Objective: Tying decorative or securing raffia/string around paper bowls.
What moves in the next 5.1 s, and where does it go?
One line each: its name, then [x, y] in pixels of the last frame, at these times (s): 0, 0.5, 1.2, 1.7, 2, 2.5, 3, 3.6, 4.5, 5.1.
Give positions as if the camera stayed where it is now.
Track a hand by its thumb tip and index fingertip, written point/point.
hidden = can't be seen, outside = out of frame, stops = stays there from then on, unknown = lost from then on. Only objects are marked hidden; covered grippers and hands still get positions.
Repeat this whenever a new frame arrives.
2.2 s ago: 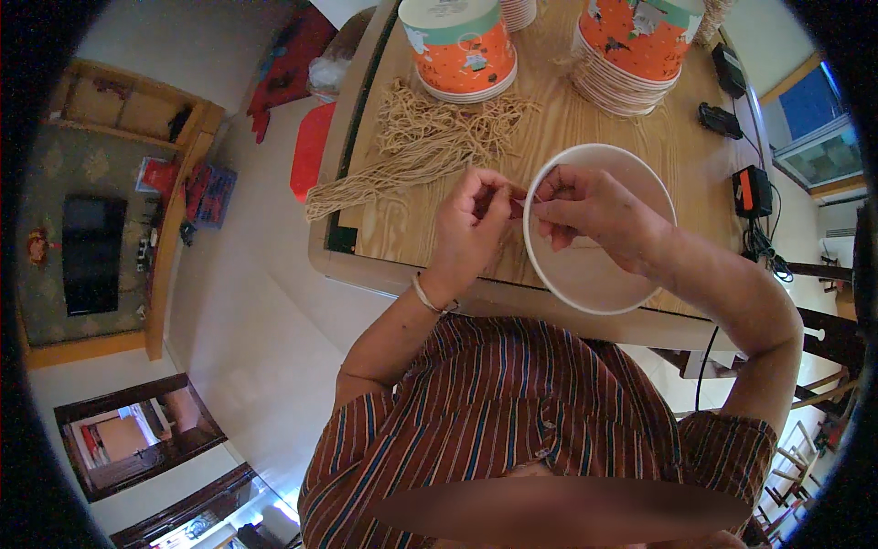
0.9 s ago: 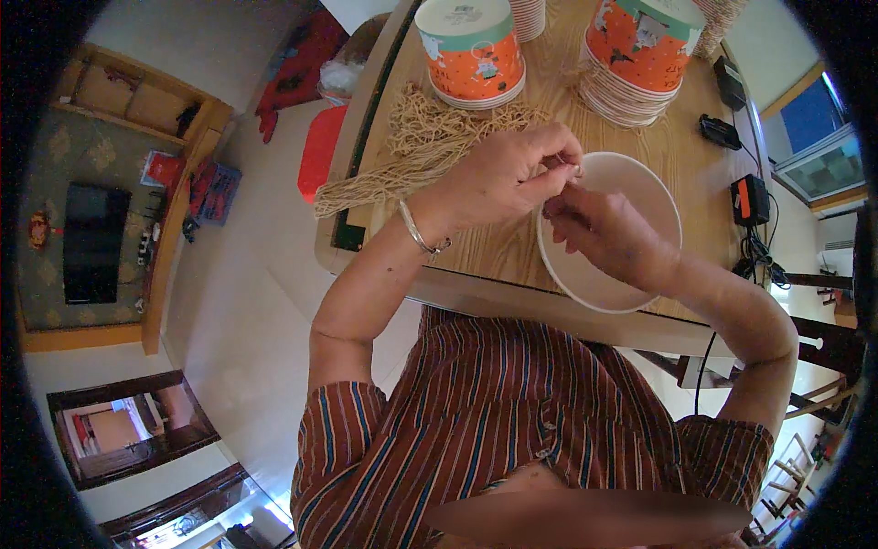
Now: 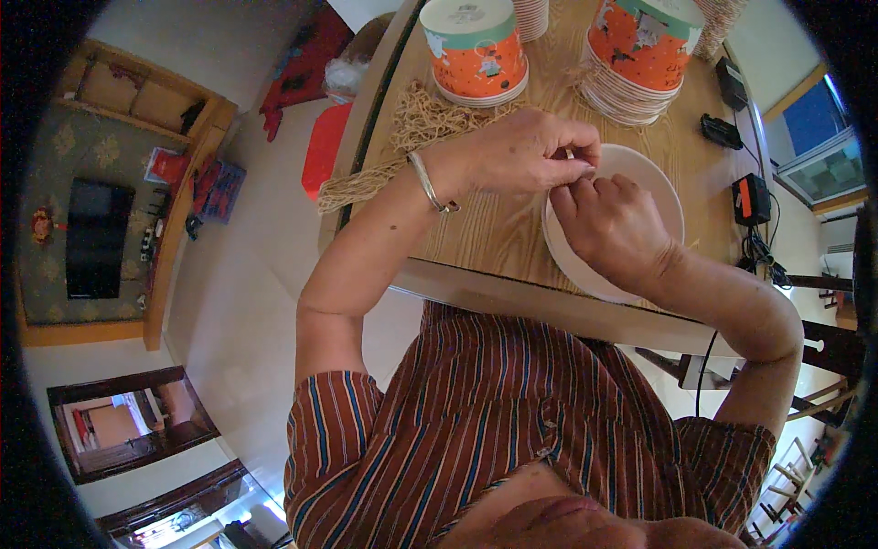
tan twine string: [586, 174] [576, 207] [580, 212] [575, 211] [573, 215] [556, 207] [558, 202] stops
left hand: [581, 174]/[584, 167] [555, 217]/[568, 201] [556, 231]/[572, 219] [552, 234]/[570, 224] [560, 222]/[563, 214] [543, 217]/[543, 210] [545, 199]/[545, 194] stops
right hand: [575, 215]/[572, 199] [570, 194]/[577, 215] [571, 194]/[582, 219] [570, 196]/[574, 220] [567, 196]/[581, 223] [564, 209]/[569, 217] [567, 208]/[569, 200] stops

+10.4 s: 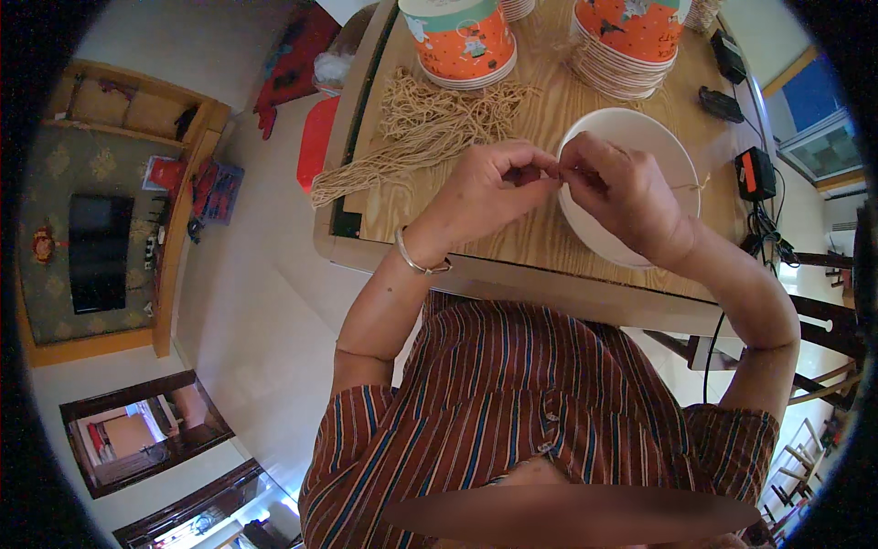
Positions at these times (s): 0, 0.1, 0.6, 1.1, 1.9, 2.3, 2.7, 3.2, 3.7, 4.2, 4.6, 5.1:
right hand: [570, 179]/[579, 166] [568, 175]/[577, 166] [569, 183]/[575, 188] [569, 179]/[574, 186] [569, 192]/[566, 180] [565, 188]/[562, 180] [574, 187]/[569, 169] [569, 183]/[571, 182] [571, 184]/[574, 192] [564, 194]/[569, 193] [563, 192]/[568, 190] [568, 176]/[573, 175]

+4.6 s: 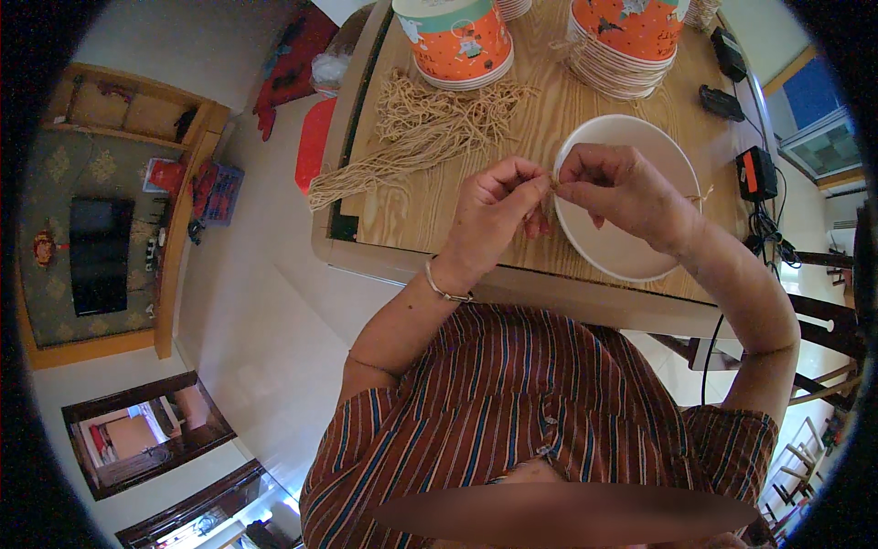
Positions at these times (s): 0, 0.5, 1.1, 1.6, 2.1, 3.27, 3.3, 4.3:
tan twine string: [554, 184] [563, 188] [568, 185] [569, 202] [564, 195] stops
left hand: [540, 180]/[548, 185] [546, 183]/[553, 188] [556, 195]/[557, 193] [558, 198]/[562, 197] [557, 194]/[559, 194] [552, 201]/[552, 192] [552, 201]/[551, 191] [549, 214]/[547, 210]
right hand: [560, 194]/[565, 192] [565, 177]/[570, 177] [575, 154]/[575, 183] [564, 187]/[575, 196] [565, 184]/[572, 202] [572, 192]/[573, 192] [571, 192]/[573, 192] [561, 197]/[576, 193]

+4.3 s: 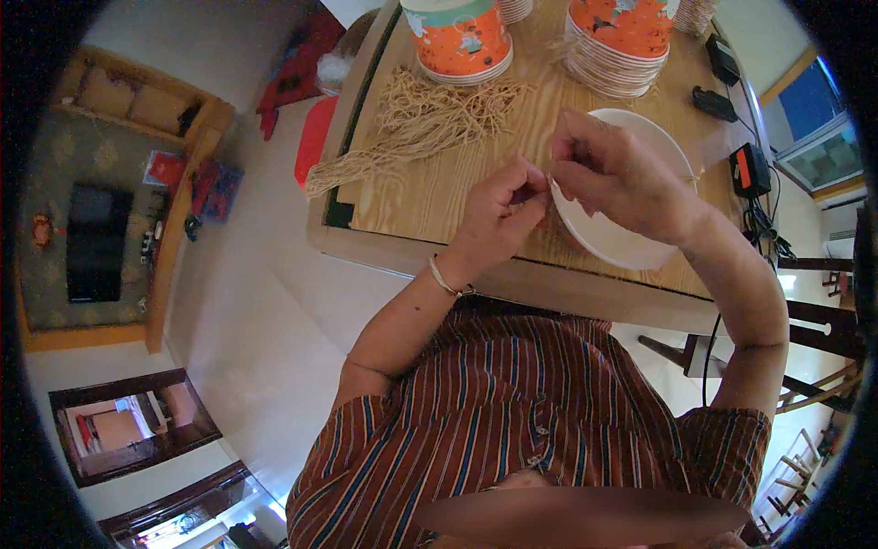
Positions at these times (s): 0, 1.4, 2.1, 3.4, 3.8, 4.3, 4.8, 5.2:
orange and green paper bucket with white inside: [621, 189] [623, 193] [627, 199] [627, 223] [662, 146] outside outside outside
tan twine string: [551, 178] [579, 166] [586, 149] [556, 188] [573, 114] hidden hidden hidden
left hand: [544, 199]/[542, 195] [545, 203]/[543, 194] [553, 189]/[549, 183] [555, 190]/[550, 191] [573, 125]/[560, 105] unknown
right hand: [554, 175]/[569, 171] [595, 134]/[585, 116] [627, 119]/[626, 130] [688, 205]/[694, 212] [732, 149]/[735, 149] unknown

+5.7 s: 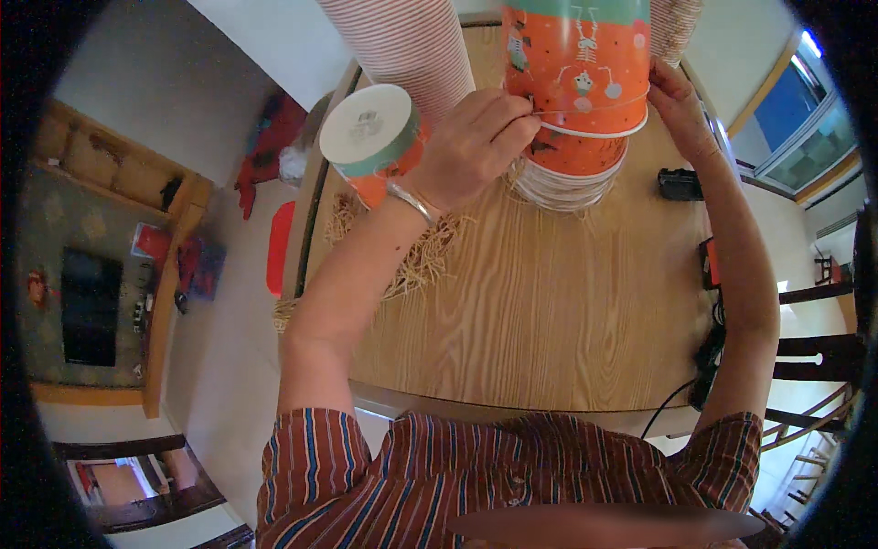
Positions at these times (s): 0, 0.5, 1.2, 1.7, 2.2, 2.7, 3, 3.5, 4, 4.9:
orange and green paper bucket with white inside: [576, 62] [577, 89] [574, 98] [576, 97] [576, 94] stops
tan twine string: [583, 110] [579, 147] [562, 172] [561, 173] [559, 174] [561, 173] [562, 173] [560, 175] [557, 173] hidden
left hand: [518, 136]/[530, 124] [514, 162]/[522, 151] [493, 152]/[503, 137] [504, 134]/[504, 105] [506, 157]/[504, 108] [521, 166]/[506, 111] [517, 163]/[504, 112] [516, 165]/[506, 114] [489, 150]/[484, 111] [423, 107]/[377, 57]
right hand: [637, 82]/[626, 67] [629, 96]/[621, 78] [626, 106]/[620, 91] [627, 104]/[620, 87] [642, 116]/[635, 84] [623, 134]/[629, 88] [618, 136]/[631, 91] [610, 140]/[629, 97] [656, 114]/[642, 92] [709, 94]/[699, 66]

